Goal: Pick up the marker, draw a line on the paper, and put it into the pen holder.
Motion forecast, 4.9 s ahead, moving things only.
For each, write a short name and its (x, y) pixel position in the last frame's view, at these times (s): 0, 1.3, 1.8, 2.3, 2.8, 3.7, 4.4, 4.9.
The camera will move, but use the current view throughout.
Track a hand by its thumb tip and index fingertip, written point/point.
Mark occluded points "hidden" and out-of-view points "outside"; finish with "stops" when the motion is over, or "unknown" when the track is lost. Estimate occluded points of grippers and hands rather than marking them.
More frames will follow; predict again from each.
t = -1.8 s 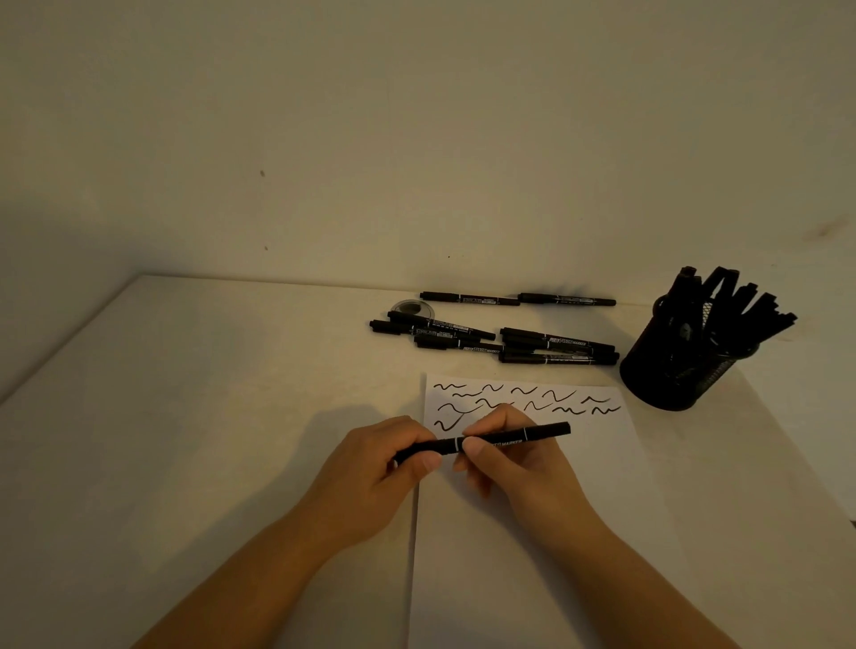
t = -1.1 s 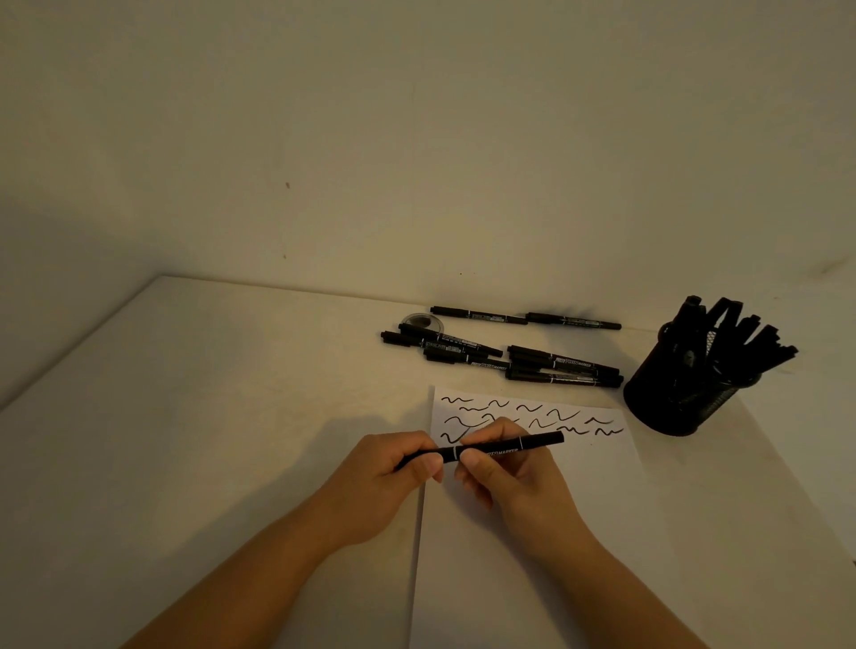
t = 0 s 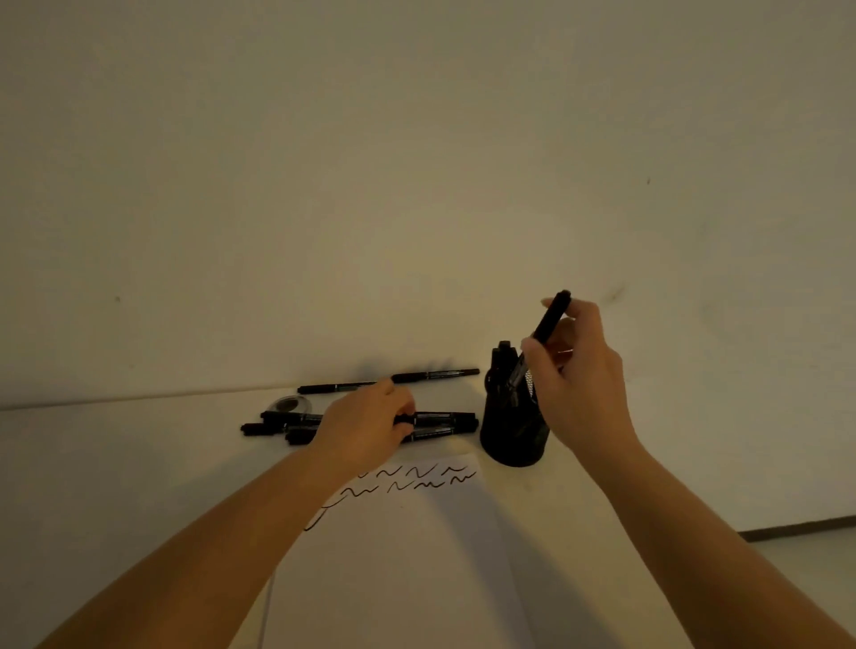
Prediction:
black marker: (423, 434) (415, 393) (389, 477) (421, 448) (392, 492) (403, 507) (362, 535) (365, 539)
left hand: (416, 417)/(415, 403) (386, 431)/(393, 431) (340, 524)/(353, 532) (302, 532)/(314, 528) (313, 566)/(323, 560) (309, 575)/(318, 571) (304, 563)/(311, 575) (301, 557)/(318, 579)
right hand: (524, 335)/(541, 303) (441, 401)/(430, 405) (359, 476)/(341, 499) (390, 445)/(383, 453) (352, 499)/(349, 505) (376, 498)/(363, 520) (326, 550)/(324, 547) (324, 556)/(321, 551)

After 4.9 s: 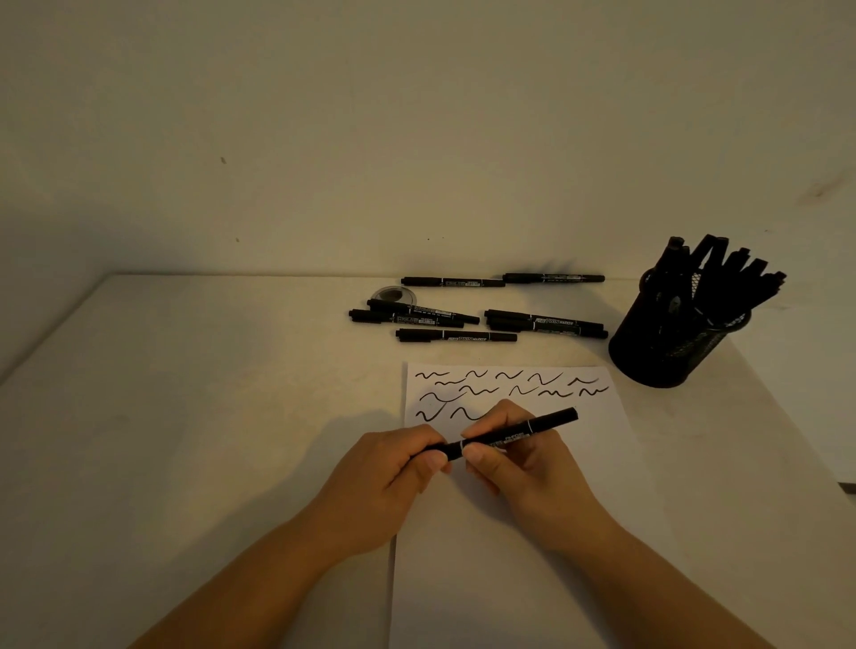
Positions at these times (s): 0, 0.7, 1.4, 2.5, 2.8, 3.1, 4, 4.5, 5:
black marker: (498, 436) (484, 409) (528, 346) (675, 267) (673, 278) hidden hidden hidden hidden
black marker: (456, 336) (456, 336) hidden (443, 330) (485, 309) (521, 309) (690, 331) (575, 393) (593, 395)
left hand: (444, 445)/(452, 467) (442, 431)/(452, 449) (519, 309)/(490, 353) (443, 323)/(436, 316) (450, 321)/(453, 318) (487, 336)/(498, 338) (426, 382)/(431, 425) (470, 434)/(478, 474) (474, 433)/(477, 473)
right hand: (461, 446)/(462, 442) (476, 410)/(476, 451) (529, 366)/(536, 346) (678, 274)/(682, 235) (670, 288)/(681, 242) (652, 294)/(672, 249) (646, 305)/(631, 333) (541, 387)/(538, 390) (556, 388)/(556, 396)

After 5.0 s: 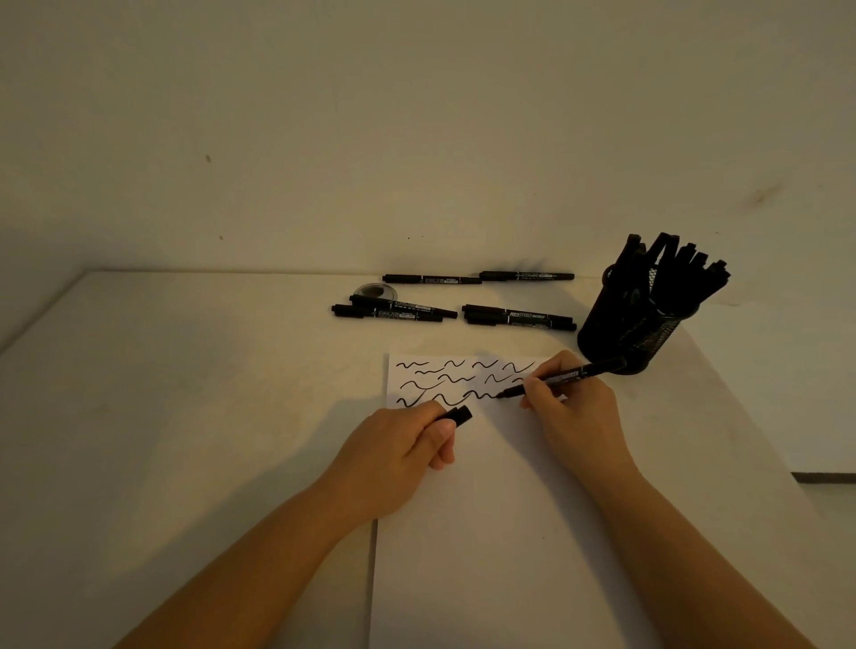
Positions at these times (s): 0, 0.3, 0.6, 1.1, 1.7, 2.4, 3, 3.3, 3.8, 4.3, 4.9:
black marker: (559, 379) (580, 371) (547, 388) (507, 402) (505, 404) (518, 354) (714, 230) (686, 257) hidden hidden hidden
black marker: (520, 321) (520, 321) (520, 321) (520, 321) (520, 321) (520, 321) (520, 321) (516, 321) (513, 313) (533, 294) (514, 385)
left hand: (450, 415)/(453, 452) (452, 420)/(454, 445) (455, 423)/(456, 443) (458, 425)/(457, 442) (451, 423)/(454, 445) (531, 348)/(509, 348) (508, 304)/(507, 295) (501, 317)/(498, 306) (496, 314)/(488, 305) (508, 332)/(512, 327) (481, 415)/(488, 410)
right hand: (526, 375)/(526, 381) (548, 364)/(541, 367) (539, 366)/(521, 385) (492, 402)/(488, 406) (481, 410)/(475, 411) (510, 360)/(512, 350) (710, 214)/(740, 184) (676, 251)/(705, 204) (642, 266)/(642, 252) (605, 292)/(590, 312) (512, 369)/(490, 387)

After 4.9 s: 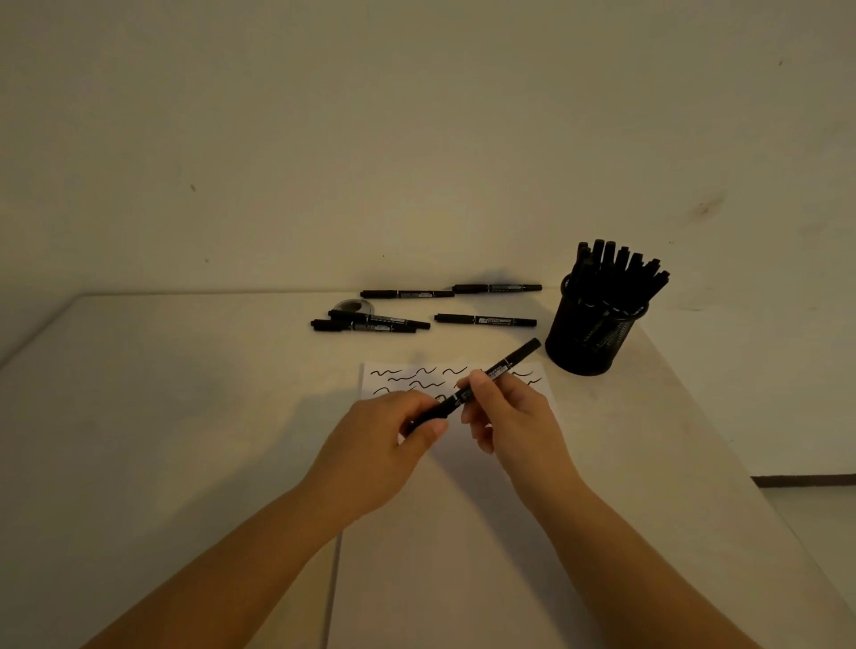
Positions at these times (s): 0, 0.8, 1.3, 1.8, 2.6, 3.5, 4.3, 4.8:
black marker: (475, 385) (579, 375) (532, 373) (535, 377) (523, 388) (494, 409) (468, 398) (537, 329)
left hand: (445, 413)/(453, 409) (405, 426)/(410, 459) (458, 433)/(442, 452) (449, 432)/(443, 453) (449, 426)/(452, 438) (441, 428)/(449, 455) (434, 408)/(437, 429) (393, 336)/(394, 337)
right hand: (472, 370)/(453, 388) (571, 357)/(546, 371) (513, 362)/(508, 369) (515, 368)/(509, 381) (503, 378)/(504, 391) (458, 420)/(455, 421) (451, 410)/(451, 395) (524, 333)/(527, 320)

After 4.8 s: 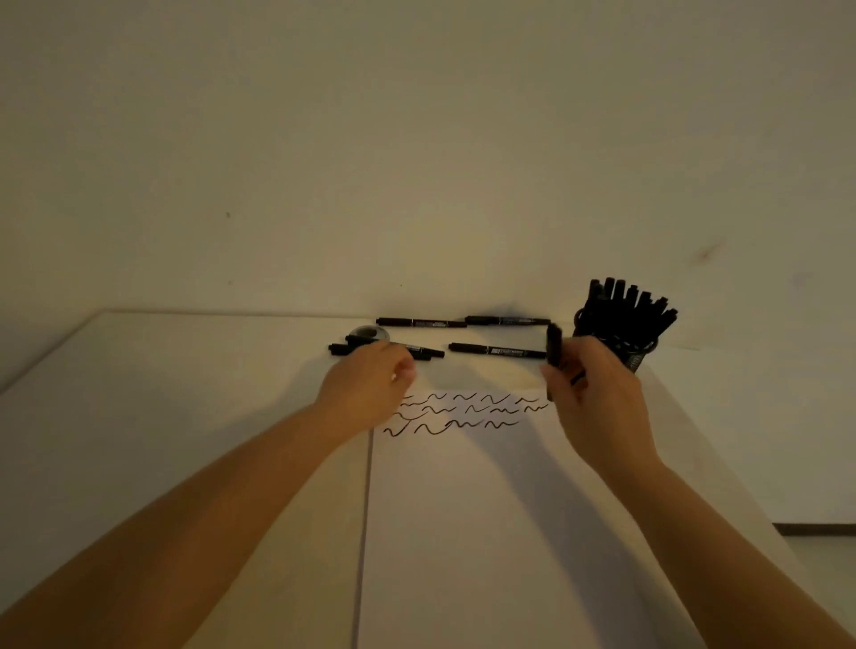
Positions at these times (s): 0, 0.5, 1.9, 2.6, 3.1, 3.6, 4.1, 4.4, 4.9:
black marker: (554, 359) (650, 281) hidden hidden hidden hidden hidden hidden hidden
black marker: (374, 352) (381, 354) (529, 370) (609, 387) (602, 399) (593, 404) (609, 402) (582, 411) (541, 430)
left hand: (411, 363)/(410, 364) (374, 350)/(377, 339) (494, 387)/(511, 393) (484, 432)/(488, 474) (494, 442)/(498, 471) (494, 449)/(498, 473) (492, 444)/(497, 466) (492, 443)/(500, 465) (495, 451)/(499, 471)
right hand: (542, 362)/(545, 350) (643, 281)/(657, 264) (530, 359)/(511, 366) (584, 366)/(577, 392) (571, 391)/(564, 400) (562, 398)/(560, 406) (578, 391)/(571, 399) (563, 395)/(551, 412) (518, 426)/(519, 435)

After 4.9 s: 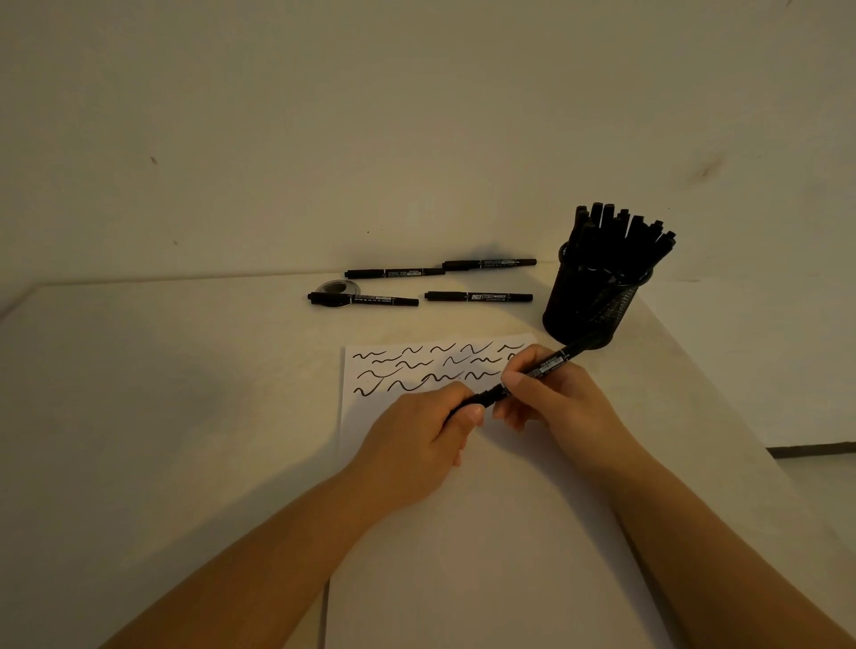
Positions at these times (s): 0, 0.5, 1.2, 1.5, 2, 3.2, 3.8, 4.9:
black marker: (524, 377) (518, 374) (512, 362) (489, 367) (554, 288) (604, 239) hidden hidden
black marker: (479, 297) (479, 297) (479, 297) (479, 297) (479, 297) (481, 299) (481, 268) (508, 359)
left hand: (475, 403)/(480, 424) (472, 397)/(475, 428) (469, 393)/(481, 409) (459, 372)/(462, 388) (525, 294)/(512, 283) (465, 293)/(462, 287) (451, 285)/(452, 279) (358, 458)/(363, 512)
right hand: (500, 374)/(500, 384) (486, 375)/(480, 389) (485, 365)/(485, 397) (487, 377)/(484, 367) (540, 307)/(546, 276) (600, 252)/(606, 214) (579, 271)/(573, 259) (473, 344)/(461, 379)

